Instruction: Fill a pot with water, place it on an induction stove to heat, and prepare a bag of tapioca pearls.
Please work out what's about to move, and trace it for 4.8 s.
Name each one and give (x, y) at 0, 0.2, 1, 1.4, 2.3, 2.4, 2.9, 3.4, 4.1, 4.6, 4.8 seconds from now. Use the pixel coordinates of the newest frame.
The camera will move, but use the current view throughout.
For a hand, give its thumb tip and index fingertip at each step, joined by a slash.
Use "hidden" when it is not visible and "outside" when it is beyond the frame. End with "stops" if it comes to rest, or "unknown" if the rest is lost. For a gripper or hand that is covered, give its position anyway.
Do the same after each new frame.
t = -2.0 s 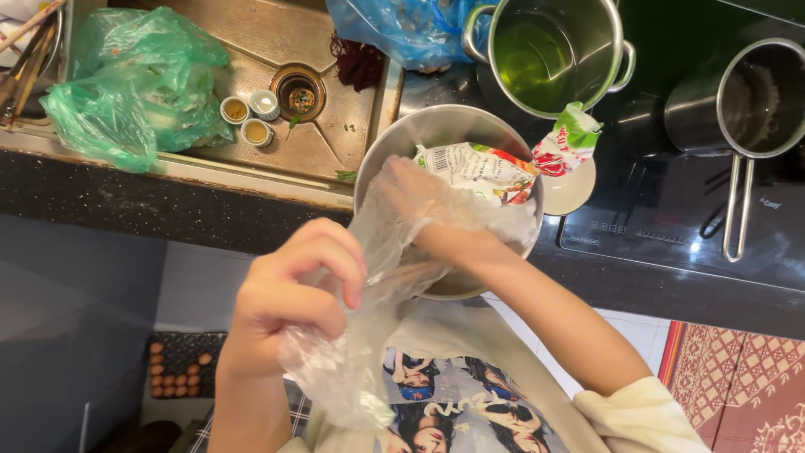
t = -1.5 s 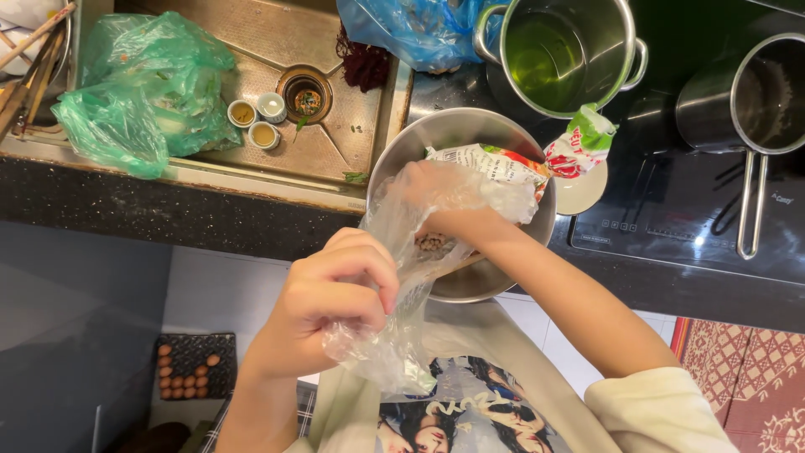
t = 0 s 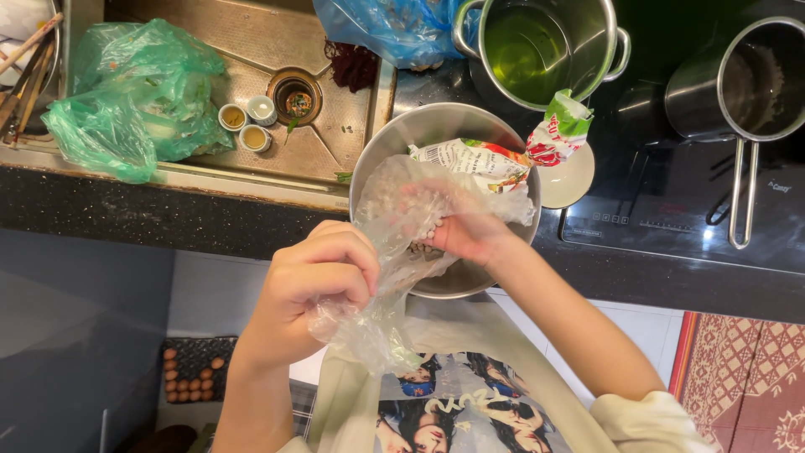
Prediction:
clear plastic bag of tapioca pearls: (396, 249) (402, 246) (409, 239) (428, 237) (397, 252) (389, 253) (375, 236) (373, 240) (379, 246) (383, 242) (386, 241)
handful of tapioca pearls: (428, 216) (428, 221) (495, 244) (550, 175) hidden hidden hidden hidden hidden (412, 209) (426, 208)
left hand: (367, 312)/(353, 304) (368, 315)/(353, 303) (374, 276)/(356, 274) (377, 257)/(360, 258) (357, 307)/(340, 296) (352, 305)/(336, 297) (336, 252)/(327, 260) (339, 248)/(325, 255) (330, 255)/(319, 258) (341, 267)/(324, 266) (344, 265)/(328, 265)
right hand: (430, 181)/(406, 192) (432, 182)/(402, 186) (494, 206)/(493, 225) (569, 155)/(556, 157) (392, 244)/(373, 212) (383, 225)/(370, 193) (398, 217)/(381, 187) (403, 226)/(394, 215) (385, 218)/(370, 195) (408, 172)/(392, 194) (417, 179)/(418, 204)

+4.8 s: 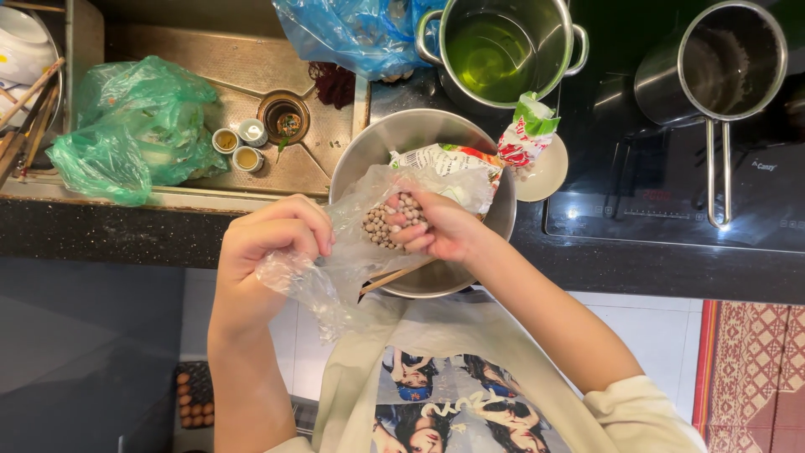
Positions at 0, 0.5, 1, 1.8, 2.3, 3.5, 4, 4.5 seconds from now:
clear plastic bag of tapioca pearls: (357, 239) (374, 241) (386, 242) (351, 266) (351, 247) (348, 243) (364, 234) (381, 234)
handful of tapioca pearls: (409, 210) (572, 191) (509, 183) hidden hidden (394, 206) (449, 232) (524, 167)
left hand: (316, 263)/(303, 264) (317, 254)/(305, 258) (332, 248)/(317, 257) (304, 305)/(299, 296) (312, 281)/(304, 280) (307, 266)/(302, 269) (319, 259)/(307, 264) (329, 253)/(315, 256)
right hand: (398, 183)/(400, 207) (570, 158)/(570, 188) (552, 142)/(521, 149) (396, 251)/(383, 239) (391, 254)/(352, 204) (389, 178)/(382, 198) (431, 203)/(448, 228) (549, 146)/(528, 149)

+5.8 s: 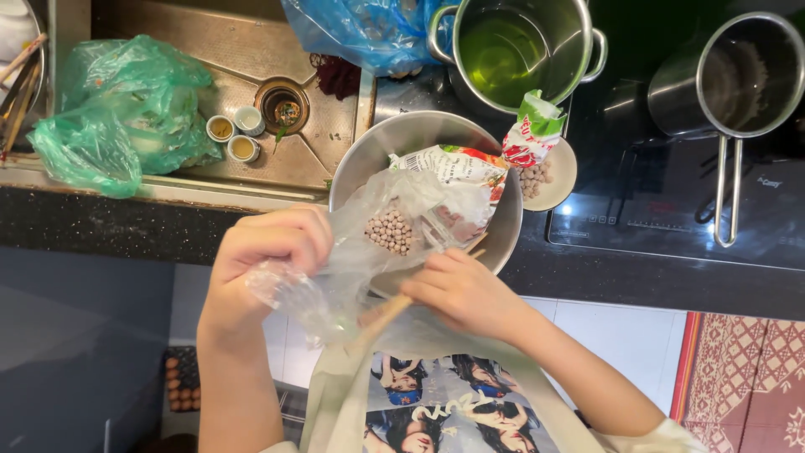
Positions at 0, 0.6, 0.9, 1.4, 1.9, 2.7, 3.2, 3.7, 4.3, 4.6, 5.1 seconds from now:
clear plastic bag of tapioca pearls: (367, 242) (367, 256) (365, 257) (364, 254) (345, 235) (349, 240) (348, 234) (357, 242) (396, 241) (426, 243) (414, 249)
pair of wooden chopsticks: (392, 308) (465, 145) (456, 144) (447, 134) (469, 137) stops
handful of tapioca pearls: hidden hidden hidden hidden hidden hidden hidden (419, 232) (577, 249) (547, 173) (534, 171)
left hand: (291, 284)/(292, 278) (273, 347)/(277, 337) (282, 344)/(281, 333) (274, 341)/(280, 329) (295, 334)/(316, 335) (319, 213)/(312, 215) (303, 223)/(292, 229) (291, 256)/(282, 258) (318, 235)/(304, 246) (367, 230)/(356, 237) (343, 272)/(323, 285)
right hand: (426, 303)/(408, 285) (457, 163)/(451, 119) (442, 151)/(442, 125) (454, 148)/(468, 113) (391, 265)/(387, 259) (367, 224)/(361, 211) (379, 216)/(384, 206) (420, 207)/(406, 223) (567, 213)/(571, 240) (573, 160)/(550, 159) (615, 180)/(586, 164)

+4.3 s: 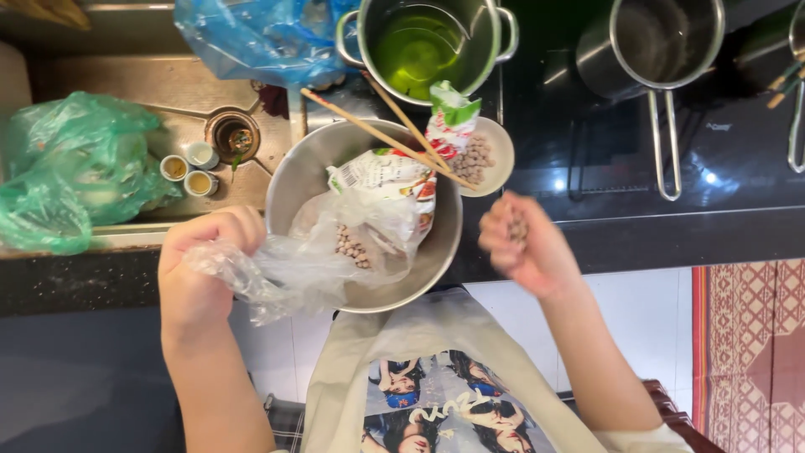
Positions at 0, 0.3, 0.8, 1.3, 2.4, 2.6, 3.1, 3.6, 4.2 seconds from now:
clear plastic bag of tapioca pearls: (324, 249) (353, 247) (332, 255) (281, 276) (256, 273) (259, 274) (257, 269) (310, 263) (334, 263)
handful of tapioca pearls: (516, 229) (487, 158) (466, 159) hidden hidden hidden (344, 242) (391, 259) (505, 149)
left hand: (237, 256)/(230, 269) (285, 244)/(279, 252) (248, 289)/(243, 304) (204, 378)/(225, 377) (184, 345)/(232, 352) (184, 348)/(228, 353) (190, 349)/(236, 353) (263, 270)/(279, 281) (271, 256)/(264, 268)
right hand: (505, 195)/(512, 221) (510, 141)/(490, 144) (542, 156)/(516, 144) (338, 265)/(320, 256) (331, 254)/(323, 246) (323, 245)/(319, 240) (339, 219)/(330, 226) (368, 232)/(389, 258) (505, 118)/(501, 137)

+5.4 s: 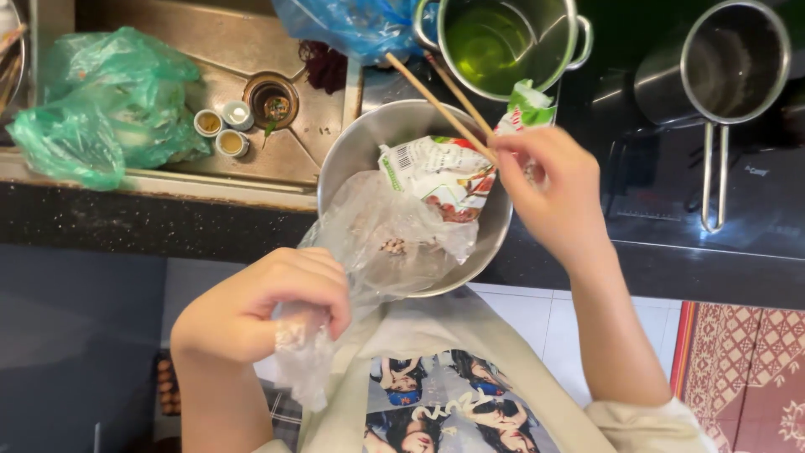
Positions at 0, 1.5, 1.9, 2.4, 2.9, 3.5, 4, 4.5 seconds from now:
clear plastic bag of tapioca pearls: (371, 245) (343, 168) (381, 175) (374, 77) (366, 86) (388, 101) (407, 160) (392, 171)
pair of wooden chopsticks: (453, 111) (565, 115) (490, 63) (508, 86) (531, 116) (668, 133) (499, 247) (502, 256)
left hand: (309, 339)/(323, 334) (264, 9)/(248, 42) (457, 9)/(472, 29) (440, 178)/(431, 111) (377, 96)/(402, 97) (374, 173)/(364, 142) (359, 167)/(334, 132) (337, 170)/(325, 160)
right hand: (493, 157)/(489, 145) (491, 165)/(497, 200) (402, 126)/(406, 106) unknown

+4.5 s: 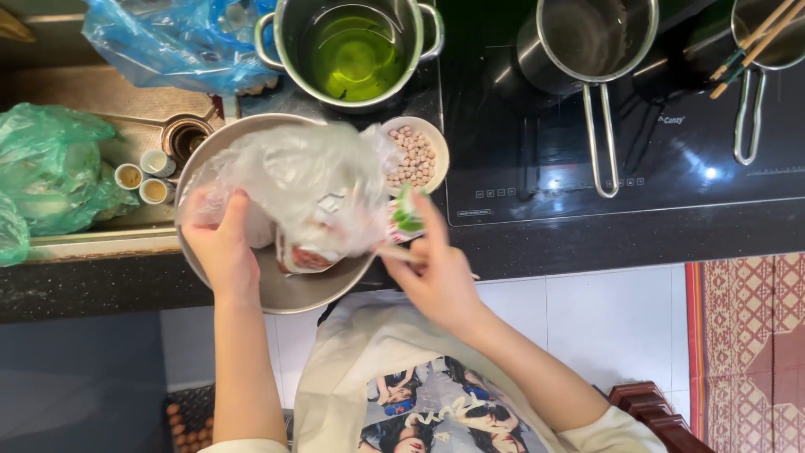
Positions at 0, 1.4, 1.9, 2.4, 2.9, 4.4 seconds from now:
clear plastic bag of tapioca pearls: (296, 186) (154, 255) (181, 200) (242, 221) (245, 209) (238, 214)
pair of wooden chopsticks: (409, 257) (294, 131) (275, 127) stops
left hand: (240, 194)/(226, 186) (65, 317)/(89, 227) (187, 287)/(235, 263) (255, 221)/(230, 163) (254, 242)/(226, 154) (261, 242)/(228, 160)
right hand: (389, 258)/(423, 191) (323, 149)/(330, 112) (240, 227)/(232, 189) (311, 287)/(313, 237) (299, 239)/(275, 159) (271, 164)/(266, 195)

